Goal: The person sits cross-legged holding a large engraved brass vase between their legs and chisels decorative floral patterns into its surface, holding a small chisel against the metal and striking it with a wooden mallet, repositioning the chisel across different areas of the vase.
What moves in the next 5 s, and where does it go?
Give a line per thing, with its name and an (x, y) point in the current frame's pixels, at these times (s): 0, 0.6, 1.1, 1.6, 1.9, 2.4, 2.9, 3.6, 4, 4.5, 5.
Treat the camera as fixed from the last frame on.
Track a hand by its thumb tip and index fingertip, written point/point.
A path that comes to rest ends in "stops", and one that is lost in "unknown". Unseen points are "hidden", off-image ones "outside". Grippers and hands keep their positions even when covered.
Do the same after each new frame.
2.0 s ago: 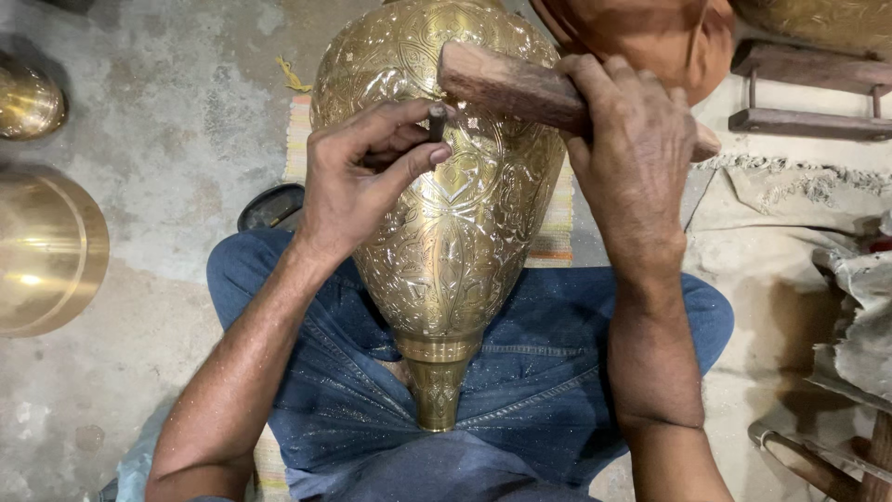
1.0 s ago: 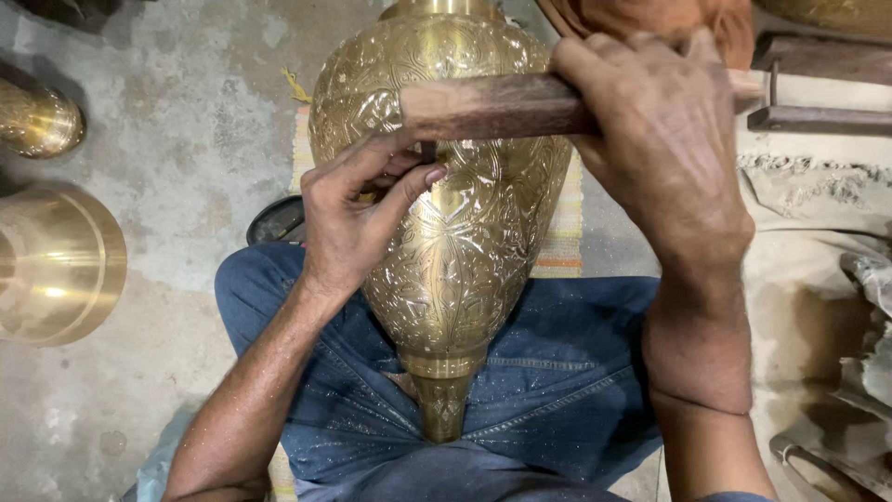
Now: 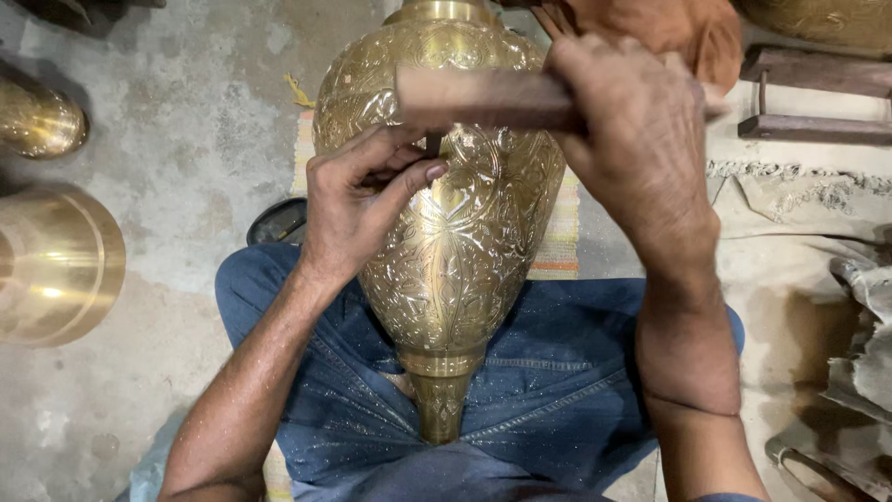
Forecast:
small dark metal chisel: (433, 144) (434, 142) (433, 145) (434, 148) (433, 146) (427, 147) (432, 153) (431, 147) (436, 148) (436, 156) (253, 123)
wooden bar mallet: (551, 102) (542, 93) (545, 109) (545, 111) (533, 97) (540, 74) (546, 114) (599, 64) (539, 85) (529, 119) (638, 95)
left hand: (436, 171)/(430, 136) (435, 171)/(430, 133) (433, 164)/(424, 155) (437, 170)/(425, 158) (433, 174)/(421, 137) (431, 171)/(423, 140) (434, 178)/(422, 146) (434, 175)/(423, 135) (436, 172)/(433, 136) (435, 182)/(431, 153) (273, 112)/(278, 109)
right hand: (548, 83)/(568, 73) (540, 114)/(552, 90) (542, 104)/(551, 76) (546, 116)/(550, 56) (547, 112)/(560, 76) (540, 92)/(551, 45) (547, 102)/(565, 93) (546, 78)/(572, 44) (546, 116)/(546, 91) (532, 134)/(551, 96) (586, 93)/(603, 83)

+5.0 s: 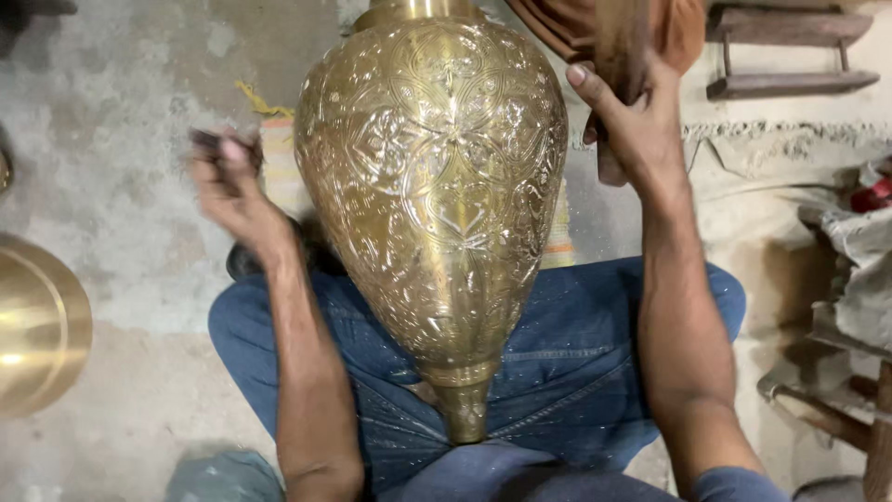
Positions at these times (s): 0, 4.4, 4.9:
small dark metal chisel: (213, 144) (421, 142) (420, 142)
left hand: (234, 130)/(237, 124) (429, 157)/(407, 123) (429, 160)/(406, 131)

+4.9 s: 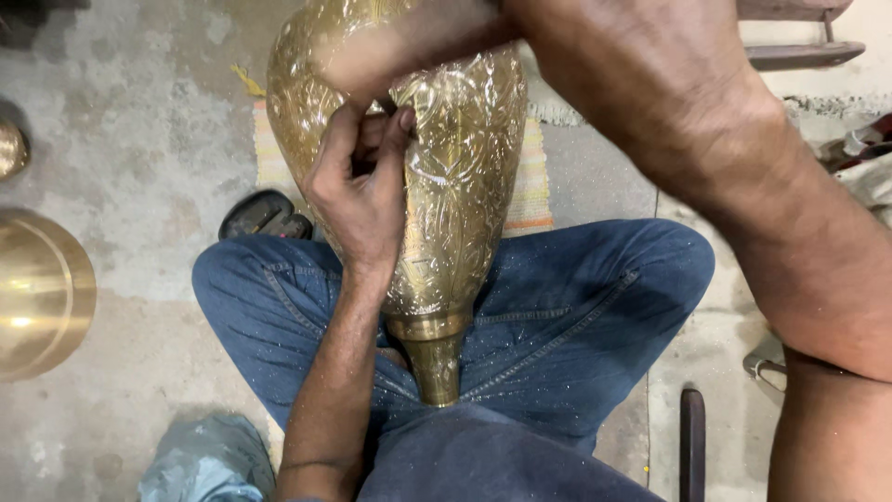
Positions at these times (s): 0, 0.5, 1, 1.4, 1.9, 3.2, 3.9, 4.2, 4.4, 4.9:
small dark metal chisel: (389, 106) (395, 106) (392, 101) (371, 116) (391, 112) (383, 120) (257, 149) (258, 155) (261, 145) (388, 98)
wooden bar mallet: hidden (478, 26) (518, 23) (513, 425) hidden hidden (538, 41) (535, 24) (536, 23) (489, 39)
left hand: (399, 123)/(375, 94) (404, 120)/(380, 95) (401, 128)/(378, 99) (383, 128)/(359, 103) (405, 119)/(376, 93) (398, 127)/(372, 106) (259, 130)/(256, 123) (264, 133)/(267, 126) (270, 136)/(270, 126) (400, 122)/(382, 80)

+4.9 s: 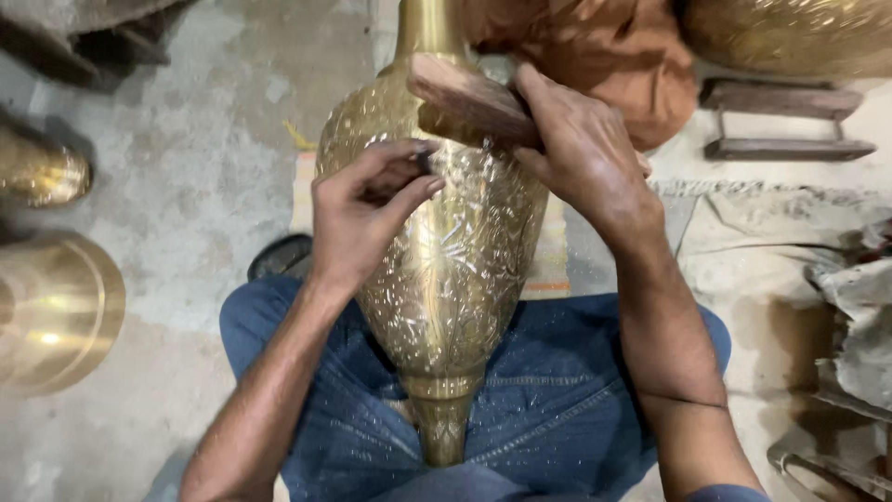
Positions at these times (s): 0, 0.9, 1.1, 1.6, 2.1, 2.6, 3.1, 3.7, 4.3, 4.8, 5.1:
small dark metal chisel: (424, 163) (439, 167) (439, 166) (442, 165) (445, 165) (443, 161) (445, 161) (448, 162) (453, 162) (427, 152) (430, 156)
wooden bar mallet: (519, 119) (536, 110) (592, 80) (575, 88) (551, 115) (568, 89) (548, 101) (510, 139) (550, 101) (556, 90) (524, 87)
left hand: (432, 185)/(420, 147) (440, 191)/(432, 162) (440, 191)/(434, 157) (440, 188)/(436, 157) (445, 185)/(444, 155) (442, 186)/(440, 153) (440, 186)/(434, 156) (445, 182)/(438, 162) (445, 192)/(444, 158) (436, 177)/(433, 136) (432, 182)/(426, 146)
right hand: (514, 142)/(518, 67) (547, 114)/(546, 81) (531, 101)/(554, 77) (524, 118)/(552, 70) (558, 117)/(563, 102) (541, 104)/(553, 99) (535, 111)/(552, 105) (532, 145)/(528, 103) (529, 131)/(527, 113) (532, 107)/(558, 40) (542, 127)/(536, 52)

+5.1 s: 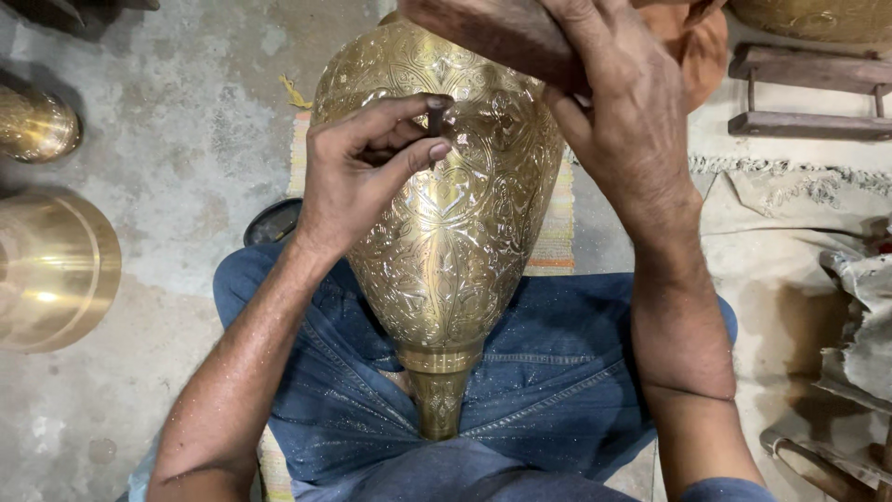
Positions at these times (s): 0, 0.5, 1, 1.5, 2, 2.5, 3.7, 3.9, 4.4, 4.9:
wooden bar mallet: (541, 46) (559, 88) (553, 89) (553, 88) (547, 75) (558, 65) (558, 55) (544, 80) (560, 62) (574, 41)
right hand: (558, 92)/(557, 4) (565, 84)/(571, 68) (558, 96)/(573, 51) (553, 103)/(567, 62) (548, 94)/(569, 64) (557, 93)/(566, 59) (558, 94)/(572, 56) (547, 102)/(565, 55) (551, 94)/(565, 47) (558, 51)/(580, 8)

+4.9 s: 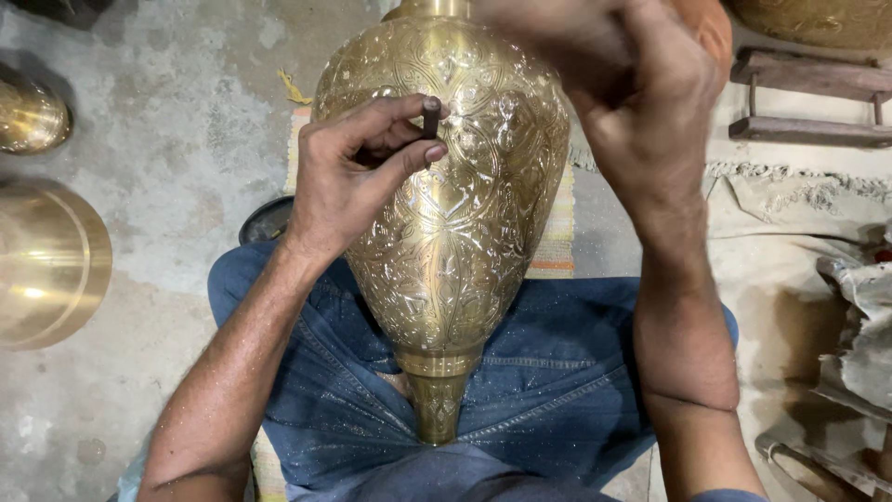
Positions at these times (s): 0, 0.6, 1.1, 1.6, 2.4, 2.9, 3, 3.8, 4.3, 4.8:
wooden bar mallet: (583, 42) (572, 69) (545, 99) (558, 99) (548, 84) (574, 65) (549, 100) (551, 74) (558, 81) (588, 62)
left hand: (433, 151)/(426, 109) (434, 147)/(427, 108) (435, 154)/(433, 111) (433, 152)/(427, 107) (432, 148)/(430, 106) (432, 151)/(427, 110) (435, 155)/(429, 131) (436, 149)/(427, 112) (434, 156)/(430, 116) (499, 475)/(525, 468)
right hand: (566, 52)/(591, 8) (543, 89)/(565, 49) (556, 95)/(575, 76) (563, 90)/(576, 79) (548, 92)/(564, 66) (543, 91)/(562, 53) (556, 93)/(565, 52) (569, 95)/(577, 58) (563, 95)/(572, 63) (578, 81)/(581, 27)

